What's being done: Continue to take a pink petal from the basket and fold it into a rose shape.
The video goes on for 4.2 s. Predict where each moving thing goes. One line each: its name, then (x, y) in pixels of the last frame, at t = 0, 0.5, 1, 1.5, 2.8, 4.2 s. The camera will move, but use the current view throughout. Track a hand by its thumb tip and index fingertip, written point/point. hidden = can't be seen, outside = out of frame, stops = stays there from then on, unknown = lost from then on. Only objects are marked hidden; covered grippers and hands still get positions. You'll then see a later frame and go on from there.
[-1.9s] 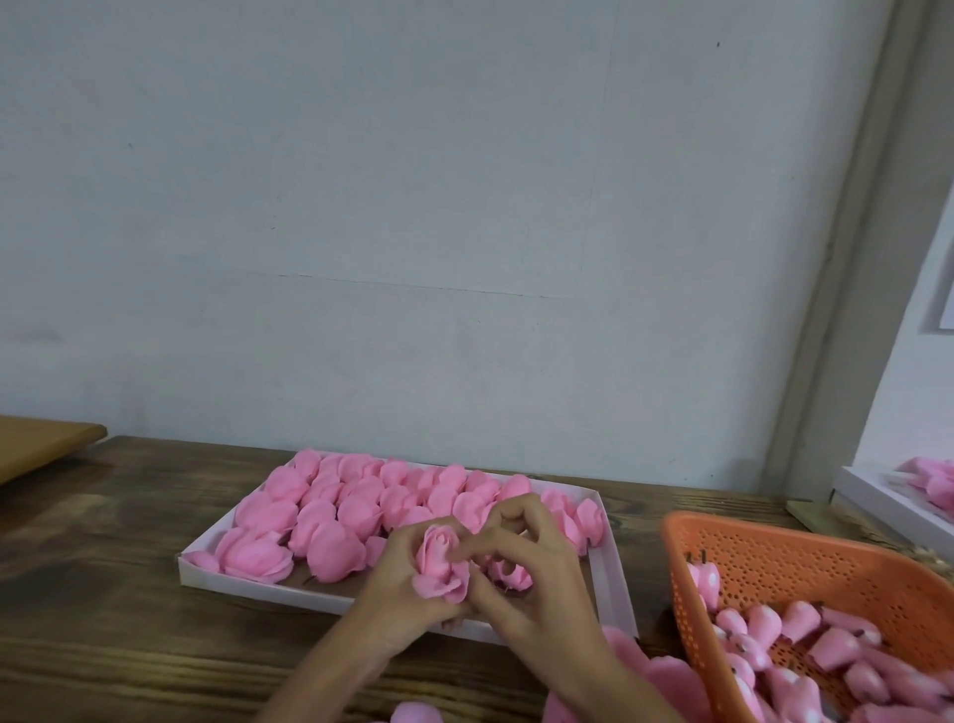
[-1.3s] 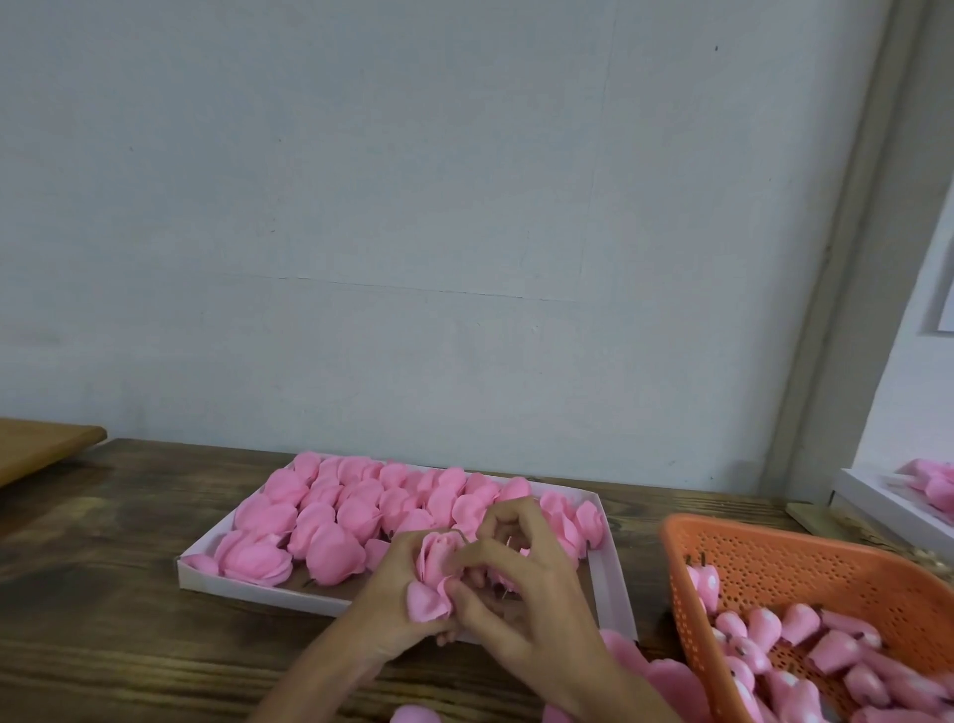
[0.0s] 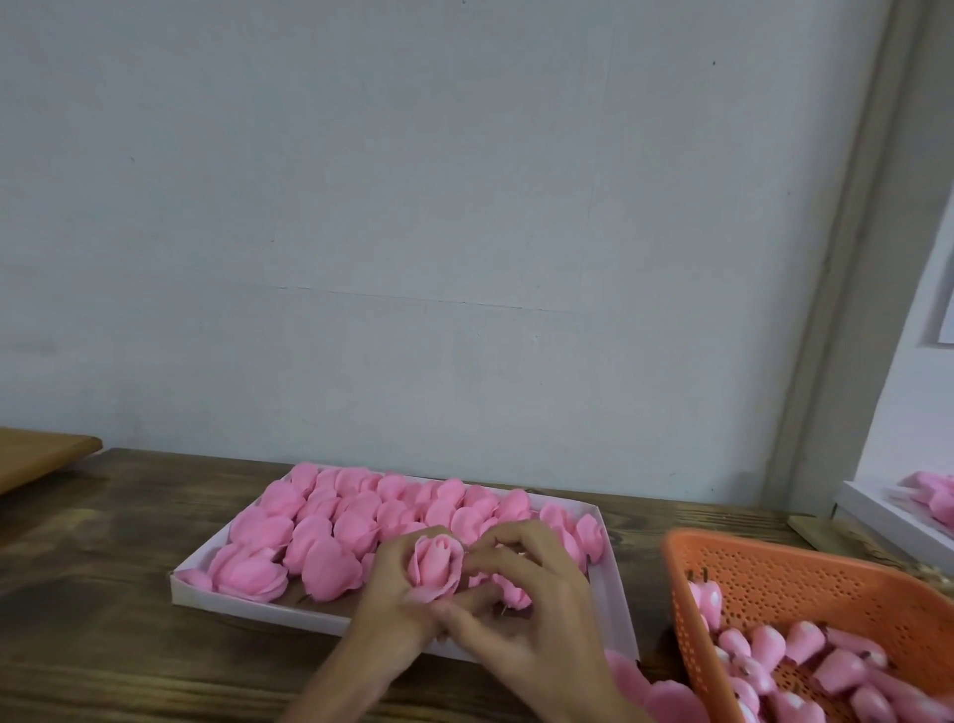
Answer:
pink foam rose: (435, 566) (433, 568) (438, 566) (436, 560) (445, 576) (458, 582)
left hand: (503, 593)/(472, 561) (492, 589)/(470, 567) (490, 599)/(486, 569) (511, 586)/(470, 564) (501, 590)/(496, 583) (507, 603)/(508, 580)
right hand: (439, 603)/(457, 572) (446, 592)/(447, 562) (434, 608)/(440, 556) (447, 589)/(464, 562) (450, 584)/(451, 551) (444, 588)/(460, 564)

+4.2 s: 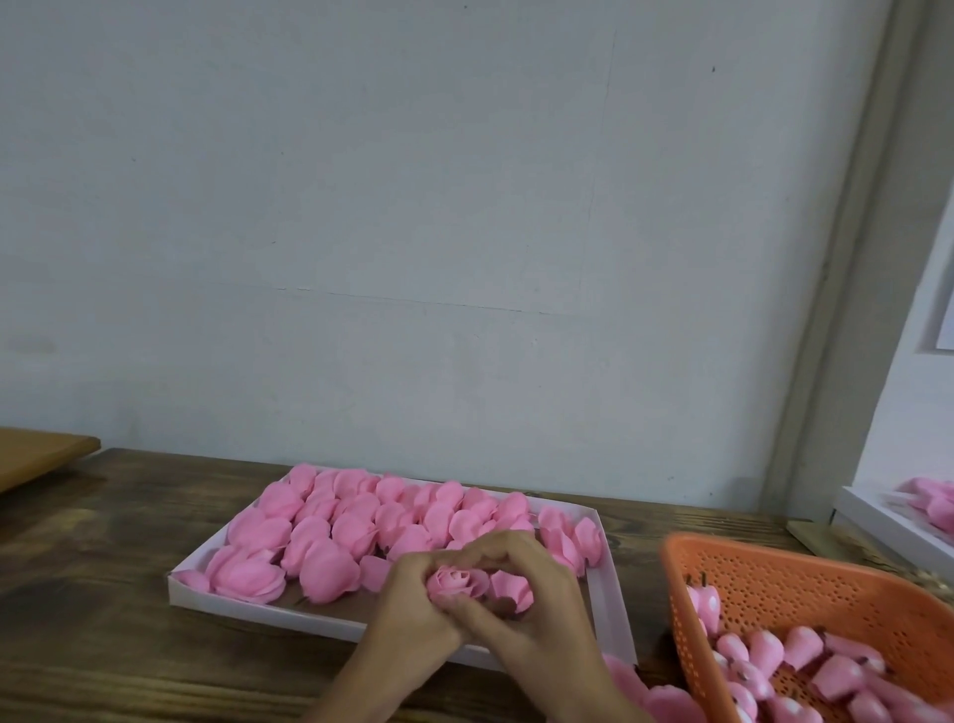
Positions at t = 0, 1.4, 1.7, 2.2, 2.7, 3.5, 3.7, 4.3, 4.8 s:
pink foam rose: (456, 584) (456, 541) (457, 539) (424, 556) (411, 545) (411, 549) (417, 557) (422, 564) (424, 570)
left hand: (506, 606)/(506, 583) (481, 522)/(524, 538) (433, 491)/(519, 504) (490, 543)/(493, 558) (470, 496)/(487, 526) (464, 500)/(473, 536) (462, 500)/(452, 576) (459, 569)/(449, 567) (468, 566)/(437, 595)
right hand: (443, 591)/(458, 566) (452, 570)/(465, 537) (450, 570)/(455, 521) (422, 586)/(410, 568) (430, 582)/(431, 552) (431, 588)/(424, 562) (436, 576)/(418, 582) (465, 581)/(412, 558) (463, 591)/(410, 570)

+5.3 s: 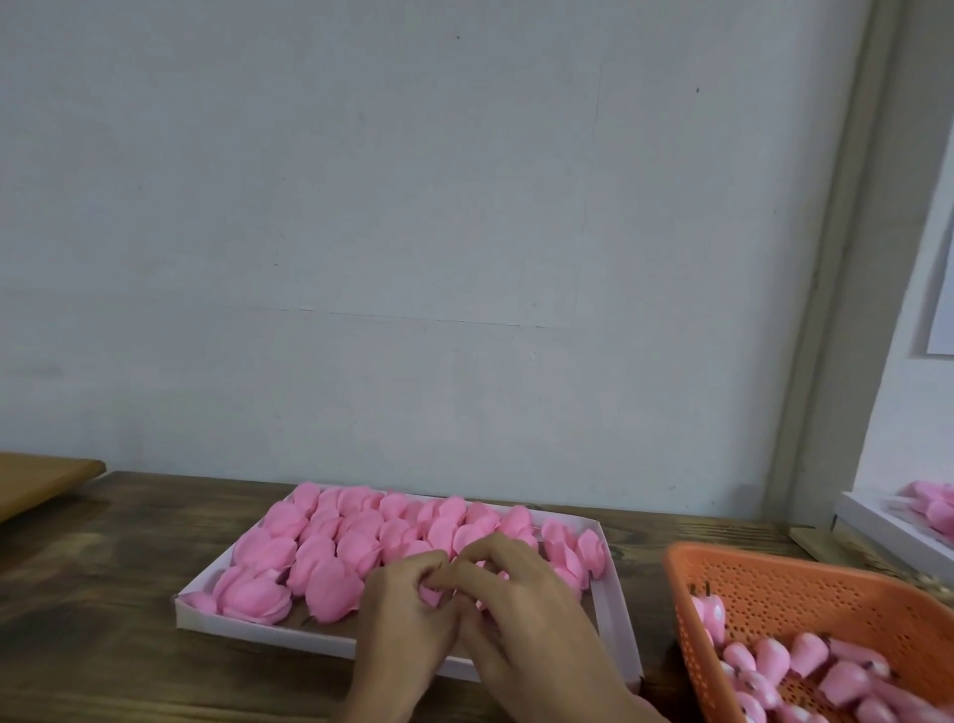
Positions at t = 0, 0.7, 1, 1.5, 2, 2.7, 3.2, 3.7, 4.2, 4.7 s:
pink foam rose: (432, 587) hidden hidden hidden hidden (395, 569) stops
pink five-lobed petal piece: hidden hidden hidden hidden hidden (477, 569) (467, 591) (479, 594) (468, 592) (476, 578)

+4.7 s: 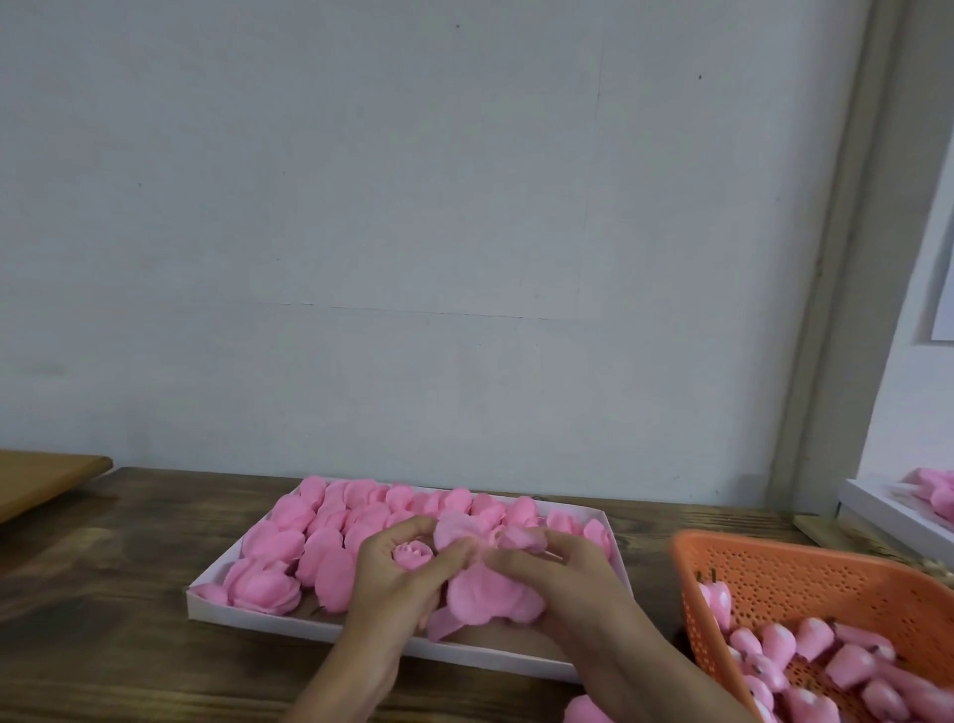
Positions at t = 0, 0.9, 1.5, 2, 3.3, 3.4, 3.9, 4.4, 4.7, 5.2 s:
pink foam rose: (411, 556) (416, 557) (411, 555) (382, 549) (430, 562) (431, 562) (448, 564) (462, 561) (453, 555) (443, 562)
pink five-lobed petal piece: (484, 566) (485, 568) (482, 566) (495, 565) (469, 597) (470, 599) (475, 628) (482, 627) (472, 614) (469, 613)
left hand: (474, 546)/(471, 541) (473, 545)/(471, 532) (474, 544)/(467, 540) (422, 508)/(426, 548) (430, 491)/(470, 520) (435, 494)/(475, 519) (479, 504)/(504, 523) (481, 525)/(518, 528) (466, 496)/(496, 507) (441, 490)/(469, 508)
right hand: (477, 565)/(487, 555) (480, 567)/(469, 564) (468, 566)/(483, 552) (498, 551)/(492, 569) (462, 578)/(446, 599) (465, 568)/(450, 599) (480, 544)/(460, 554) (479, 548)/(467, 554) (474, 549)/(459, 522) (454, 586)/(448, 557)

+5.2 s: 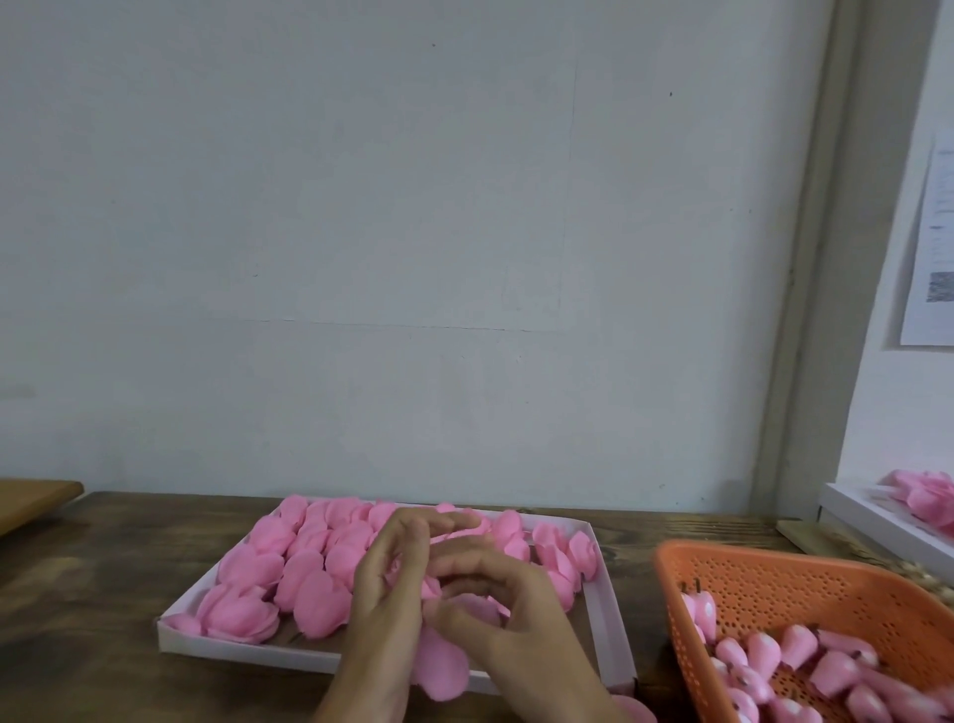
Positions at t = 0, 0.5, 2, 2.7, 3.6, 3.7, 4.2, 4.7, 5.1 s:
pink foam rose: (422, 584) (422, 590) (468, 572) (461, 573) (467, 570) (467, 568) (460, 577) (502, 526) (493, 535)
pink five-lobed petal piece: (449, 637) (454, 637) (453, 607) (446, 614) (451, 607) (451, 604) (452, 611) (486, 568) (481, 571)
left hand: (418, 510)/(448, 527) (377, 517)/(449, 524) (456, 549)/(430, 521) (444, 547)/(453, 543) (446, 554)/(435, 533) (445, 549)/(434, 532) (445, 554)/(443, 550) (478, 593)/(464, 554) (452, 550)/(439, 533)
right hand: (433, 609)/(427, 578) (426, 636)/(427, 574) (461, 596)/(452, 561) (454, 600)/(460, 563) (455, 595)/(454, 557) (456, 592)/(455, 554) (446, 596)/(449, 555) (488, 553)/(500, 522) (483, 558)/(497, 525)

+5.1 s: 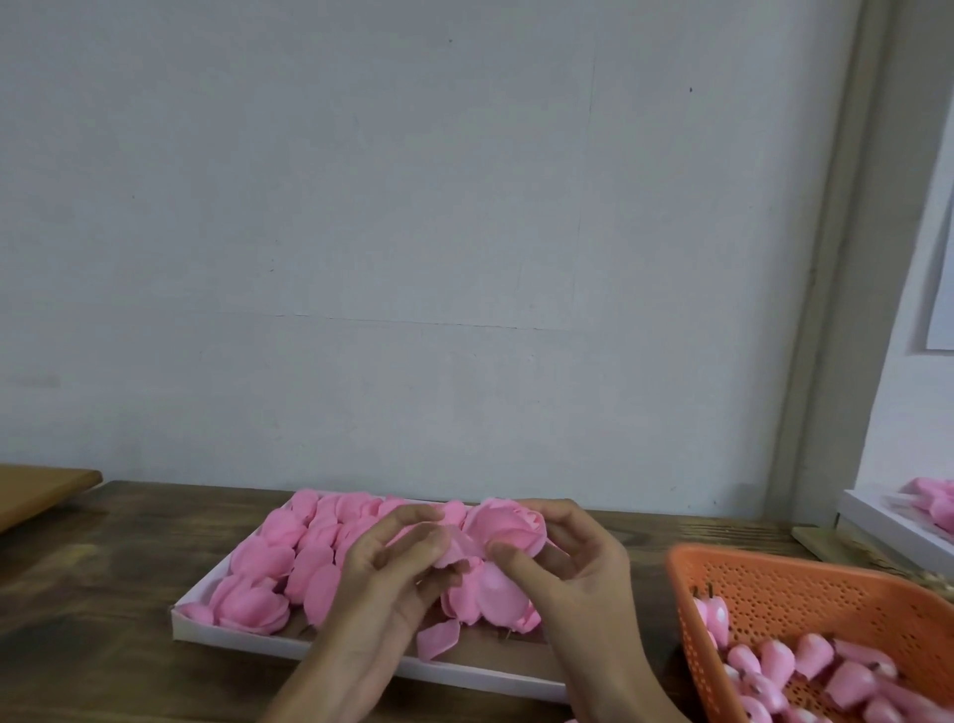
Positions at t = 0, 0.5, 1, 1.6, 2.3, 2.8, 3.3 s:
pink foam rose: (504, 534) (464, 571) (441, 611) (417, 607) (400, 605) (400, 607) (417, 602)
pink five-lobed petal piece: (490, 569) (457, 604) (445, 648) (428, 638) (412, 625) (404, 628) (417, 620)
left hand: (462, 548)/(449, 530) (430, 524)/(441, 524) (392, 520)/(460, 563) (376, 528)/(429, 595) (340, 538)/(394, 552) (341, 535)/(410, 578) (354, 528)/(437, 586)
right hand: (493, 557)/(507, 524) (457, 603)/(461, 566) (433, 642)/(432, 604) (419, 659)/(460, 590) (418, 640)/(448, 614) (429, 665)/(438, 627) (423, 643)/(446, 599)

